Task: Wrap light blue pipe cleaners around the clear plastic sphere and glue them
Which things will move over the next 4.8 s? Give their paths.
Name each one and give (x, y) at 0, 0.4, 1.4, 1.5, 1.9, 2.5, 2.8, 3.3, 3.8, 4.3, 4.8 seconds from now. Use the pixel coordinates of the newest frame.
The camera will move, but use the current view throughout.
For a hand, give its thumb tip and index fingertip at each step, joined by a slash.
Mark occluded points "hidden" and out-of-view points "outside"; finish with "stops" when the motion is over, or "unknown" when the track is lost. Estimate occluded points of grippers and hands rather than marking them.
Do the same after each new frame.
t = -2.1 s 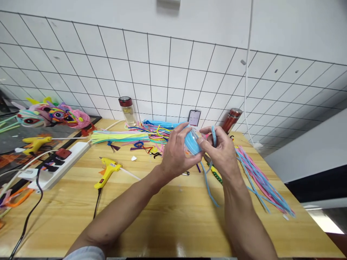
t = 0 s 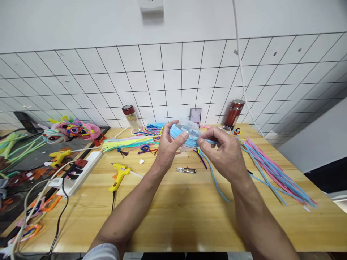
clear plastic sphere wrapped in light blue pipe cleaners: (185, 134) (185, 134) (179, 126) (179, 125) (146, 114) (44, 217) (34, 244) (63, 222) (104, 179) (151, 161) (152, 162)
yellow hot glue gun: (120, 174) (120, 174) (120, 174) (120, 174) (120, 174) (120, 174) (118, 175) (139, 172) (157, 163) (190, 167) (186, 169)
light blue pipe cleaner: (210, 142) (211, 145) (206, 175) (211, 179) (227, 191) stops
right hand: (200, 140)/(201, 144) (199, 139)/(202, 146) (194, 179)/(193, 175) (186, 185)/(185, 182) (164, 197)/(163, 196) (123, 195)/(131, 202) (110, 184)/(128, 181) (138, 180)/(149, 176) (159, 173)/(163, 170) (186, 177)/(185, 173) (182, 181)/(182, 182)

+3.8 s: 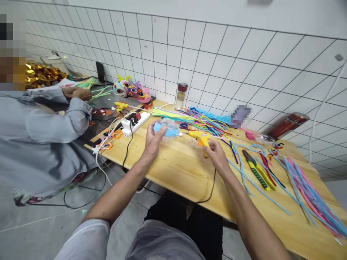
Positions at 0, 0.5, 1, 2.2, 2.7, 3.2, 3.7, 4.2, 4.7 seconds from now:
clear plastic sphere wrapped in light blue pipe cleaners: (167, 131) (194, 135) (194, 136) stops
yellow hot glue gun: (202, 138) (231, 152) (226, 153) (218, 152) stops
left hand: (165, 126)/(159, 121) (197, 132)/(190, 127) (197, 136)/(190, 130) (199, 136)/(193, 130) stops
right hand: (202, 146)/(204, 146) (224, 159)/(221, 156) (219, 161)/(217, 162) (212, 158)/(210, 161) stops

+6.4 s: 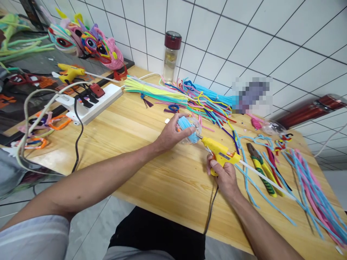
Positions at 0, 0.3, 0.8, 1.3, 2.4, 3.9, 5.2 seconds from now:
clear plastic sphere wrapped in light blue pipe cleaners: (189, 129) (190, 129) (189, 130) (190, 129) (188, 129) (189, 129) (185, 120)
yellow hot glue gun: (220, 152) (220, 152) (220, 153) (221, 152) (214, 152) (209, 151) (219, 150)
left hand: (194, 129)/(189, 117) (194, 129)/(188, 117) (195, 129)/(188, 117) (194, 129)/(188, 117) (193, 128)/(185, 117) (193, 127)/(184, 116) (187, 114)/(177, 106)

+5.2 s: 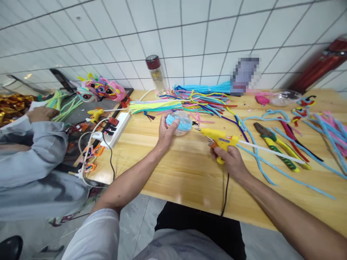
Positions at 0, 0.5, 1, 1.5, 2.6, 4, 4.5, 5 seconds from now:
clear plastic sphere wrapped in light blue pipe cleaners: (179, 123) (101, 109) (181, 141) (212, 138) stops
yellow hot glue gun: (220, 139) (159, 137) (144, 142) stops
light blue pipe cleaner: (287, 176) (287, 176) (287, 176) (289, 171) (273, 162) (271, 155) (271, 157) (272, 159)
left hand: (177, 119)/(171, 113) (54, 110)/(89, 99) (177, 138)/(171, 126) (217, 133)/(204, 124) stops
right hand: (212, 147)/(210, 149) (145, 135)/(150, 147) (236, 150)/(229, 146) (243, 138)/(236, 136) (225, 141)/(228, 145) (229, 141)/(224, 144) stops

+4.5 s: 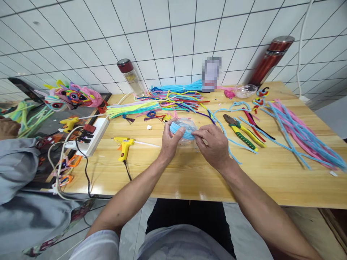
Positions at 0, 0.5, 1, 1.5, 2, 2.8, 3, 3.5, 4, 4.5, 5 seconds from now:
light blue pipe cleaner: (230, 141) (231, 143) (230, 142) (230, 142) (230, 143) (229, 141) (229, 141) (229, 141) (226, 140) (231, 149) (228, 140)
left hand: (184, 128)/(176, 121) (184, 128)/(176, 121) (184, 127)/(176, 121) (184, 128)/(177, 121) (184, 128)/(177, 121) (182, 128)/(178, 121) (182, 127)/(178, 121) (183, 126)/(179, 122) (187, 127)/(183, 122) (190, 129)/(183, 125) (189, 126)/(182, 125)
right hand: (196, 133)/(191, 135) (197, 133)/(192, 134) (197, 134)/(190, 136) (196, 133)/(189, 136) (195, 134)/(187, 135) (189, 138)/(187, 132) (189, 138)/(187, 132) (189, 137)/(189, 129) (200, 177)/(198, 175) (201, 176)/(198, 178) (211, 176)/(216, 178)

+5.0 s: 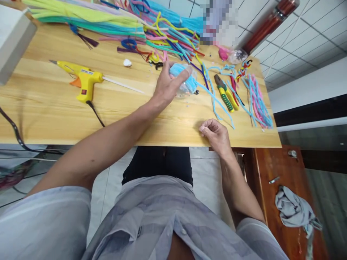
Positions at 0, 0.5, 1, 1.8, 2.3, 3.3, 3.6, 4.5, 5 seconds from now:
clear plastic sphere wrapped in light blue pipe cleaners: (183, 79) (184, 80) (183, 80) (185, 77) (186, 80) (184, 78) (185, 78) (187, 82) (191, 83)
light blue pipe cleaner: (216, 100) (215, 101) (220, 105) (233, 108) (232, 107) (230, 104) (228, 105) (232, 108) (233, 108)
right hand: (199, 127)/(202, 129) (209, 119)/(208, 131) (243, 45)/(249, 37) (196, 85)/(195, 75) (192, 91)/(192, 75) (190, 91)/(198, 67) (191, 90)/(193, 73) (201, 86)/(198, 86) (201, 87)/(200, 90)

